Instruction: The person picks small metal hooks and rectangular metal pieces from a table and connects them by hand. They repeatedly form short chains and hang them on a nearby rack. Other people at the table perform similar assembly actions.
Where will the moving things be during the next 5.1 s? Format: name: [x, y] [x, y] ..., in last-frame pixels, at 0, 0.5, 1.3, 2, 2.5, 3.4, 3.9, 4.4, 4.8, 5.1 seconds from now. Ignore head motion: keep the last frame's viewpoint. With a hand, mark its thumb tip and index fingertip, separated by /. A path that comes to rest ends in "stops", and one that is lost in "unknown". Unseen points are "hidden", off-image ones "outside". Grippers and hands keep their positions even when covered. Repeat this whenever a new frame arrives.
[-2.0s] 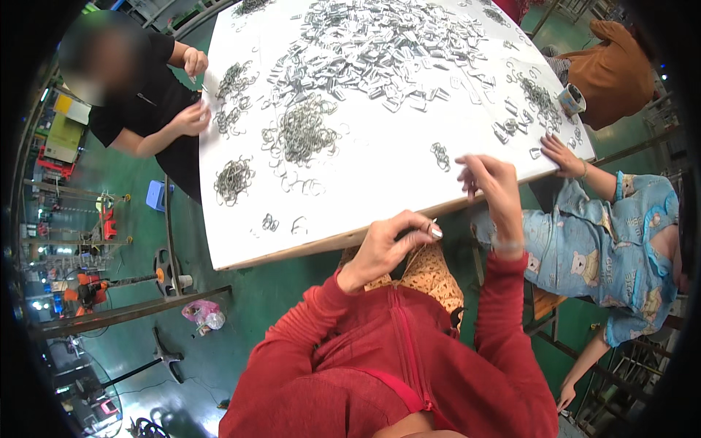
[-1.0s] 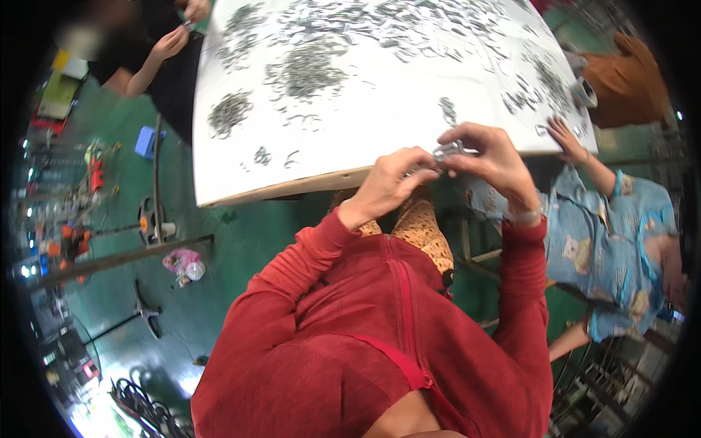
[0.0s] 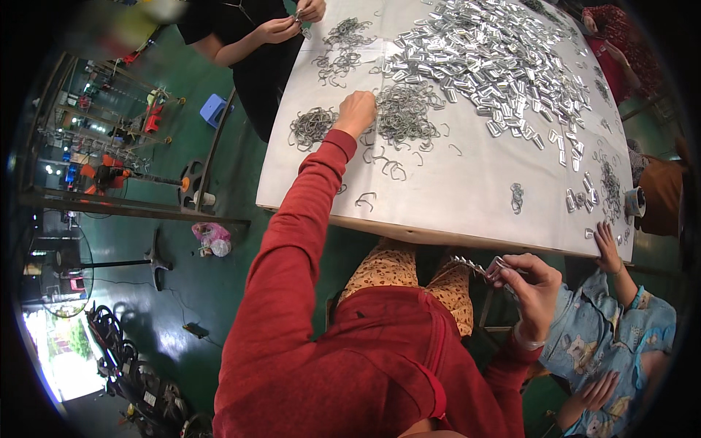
chain of metal buckles and hooks: [476, 267] [478, 269] [499, 260] [489, 263] [507, 255] [486, 250] [472, 253] [478, 257] [455, 261] [502, 249]
small metal hook: hidden [469, 180] [500, 256] hidden hidden hidden hidden hidden hidden hidden
rectangular metal buckle: hidden hidden hidden [510, 127] [518, 244] [500, 247] [491, 254] [500, 248] [494, 248] hidden
left hand: [372, 107]/[370, 107] [462, 184]/[464, 183] [490, 262]/[498, 260] [477, 266]/[487, 261] [497, 265]/[501, 257] [405, 133]/[404, 124] [411, 99]/[412, 99] [413, 87]/[415, 84] [501, 241]/[499, 230] [505, 253]/[502, 242]
right hand: [503, 271]/[504, 259] [507, 264]/[507, 253] [509, 259]/[510, 246] [508, 130]/[514, 131] [516, 250]/[524, 236] [502, 256]/[510, 240] [496, 263]/[502, 249] [507, 255]/[509, 239] [504, 247]/[504, 231] [517, 245]/[515, 230]

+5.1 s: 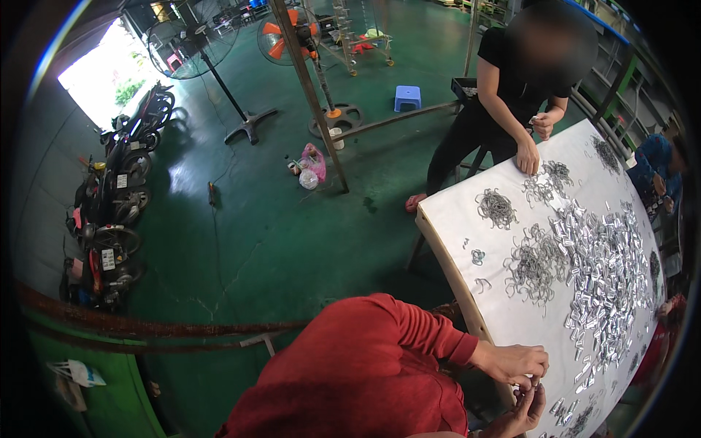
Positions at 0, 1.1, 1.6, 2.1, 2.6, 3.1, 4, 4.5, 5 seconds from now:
chain of metal buckles and hooks: [522, 387] hidden [470, 380] [459, 374] [454, 373] [454, 376] [451, 375] hidden hidden
left hand: [524, 389]/[528, 382] [514, 396]/[518, 393] [510, 403]/[516, 399] [509, 402]/[516, 398] [511, 400]/[516, 398] [506, 403]/[512, 400] stops
right hand: [533, 390]/[536, 383] [581, 342]/[587, 336] [561, 334]/[562, 334] [557, 344]/[560, 338] [557, 346]/[566, 337] [556, 346]/[561, 340] [555, 344]/[559, 345] stops

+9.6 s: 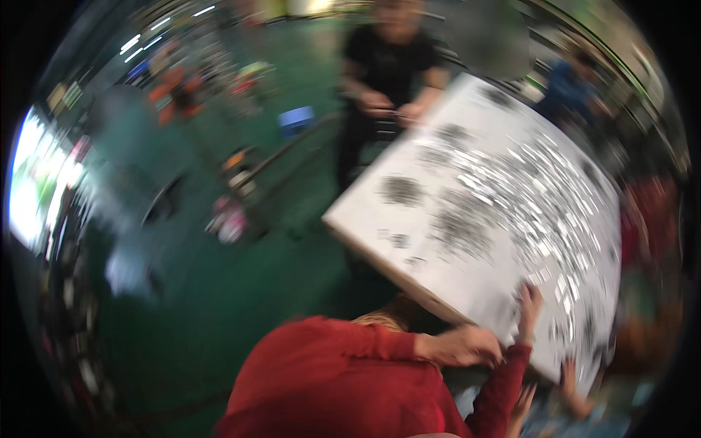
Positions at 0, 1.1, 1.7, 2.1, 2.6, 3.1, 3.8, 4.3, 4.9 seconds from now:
chain of metal buckles and hooks: hidden [488, 345] [490, 337] [483, 333] [495, 338] [495, 342] [479, 336] [474, 330] [483, 339]
small metal hook: hidden hidden hidden hidden [506, 308] [506, 325] hidden hidden hidden
rectangular metal buckle: hidden hidden hidden hidden hidden hidden [528, 277] [525, 270] [502, 326]
left hand: [485, 364]/[493, 360] [481, 351]/[486, 348] [478, 333]/[487, 324] [477, 242]/[477, 242] [509, 305]/[509, 301] [503, 326]/[509, 323] [470, 334]/[479, 333] stops
right hand: [519, 284]/[517, 282] [501, 345]/[514, 332] [500, 342]/[507, 335] [494, 342]/[498, 335] [512, 337]/[516, 330] [511, 335]/[513, 328] [547, 271]/[549, 270] [520, 276]/[523, 267] [499, 334]/[504, 325]

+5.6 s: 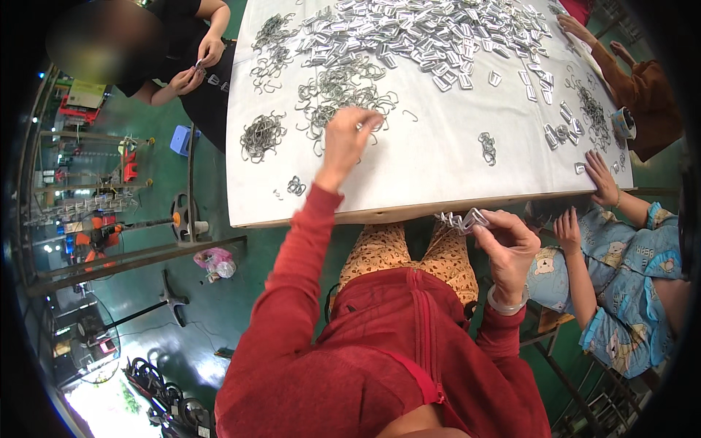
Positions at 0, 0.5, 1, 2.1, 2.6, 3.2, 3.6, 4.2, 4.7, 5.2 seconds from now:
chain of metal buckles and hooks: [458, 221] [397, 184] [413, 193] [484, 191] [494, 187] [507, 182] [516, 179] [509, 197] [484, 204] [468, 189]
rectangular metal buckle: [475, 218] [457, 208] [466, 212] hidden hidden hidden hidden hidden hidden hidden
small metal hook: hidden [365, 82] [401, 121] [504, 214] hidden hidden hidden hidden hidden hidden
rectangular metal buckle: hidden hidden hidden hidden hidden [500, 121] [516, 194] [507, 197] [496, 203] [494, 200]
left hand: [382, 127]/[380, 118] [365, 90]/[362, 88] [399, 119]/[400, 118] [495, 221]/[496, 210] [491, 251]/[492, 245] [496, 232]/[496, 222] [491, 231]/[496, 220] [487, 227]/[488, 218] [400, 118]/[403, 110] [377, 73]/[378, 68]
right hand: [476, 230]/[483, 211] [460, 219]/[460, 201] [472, 222]/[474, 206] [501, 221]/[504, 208] [490, 97]/[484, 81] [503, 123]/[499, 98] [515, 206]/[526, 172] [509, 204]/[512, 178] [497, 214]/[503, 189] [503, 205]/[509, 174]

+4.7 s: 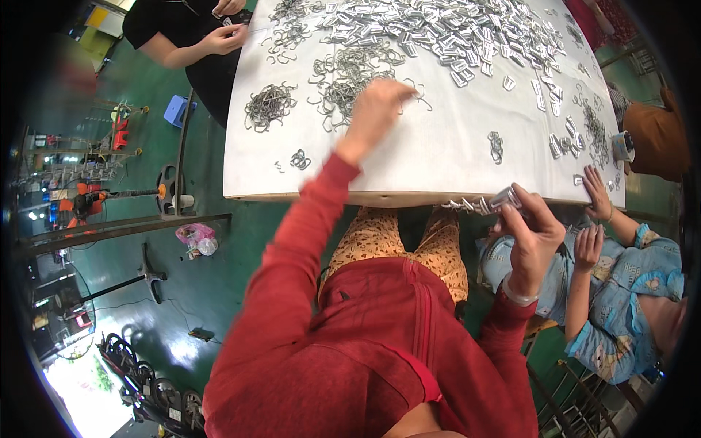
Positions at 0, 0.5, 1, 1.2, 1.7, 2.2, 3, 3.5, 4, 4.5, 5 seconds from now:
chain of metal buckles and hooks: [479, 204] [464, 188] [441, 160] [441, 174] [510, 185] [559, 374] outside outside outside stops
rectangular metal buckle: [505, 198] [502, 195] [501, 191] [537, 247] [585, 389] hidden hidden hidden hidden hidden hidden
small metal hook: hidden hidden [482, 143] [529, 181] [627, 297] hidden hidden hidden hidden hidden hidden
left hand: [414, 106]/[418, 98] [395, 60]/[397, 55] [482, 133]/[483, 126] [511, 184]/[518, 176] [626, 291]/[625, 291] [549, 259]/[548, 255] [487, 197]/[491, 193] [489, 200]/[493, 195] [486, 196]/[490, 191] [487, 186]/[492, 182] [488, 181]/[490, 179]
right hand: [504, 209]/[512, 185] [511, 201]/[519, 172] [511, 194]/[509, 180] [531, 208]/[528, 191] [609, 312]/[622, 307] unknown

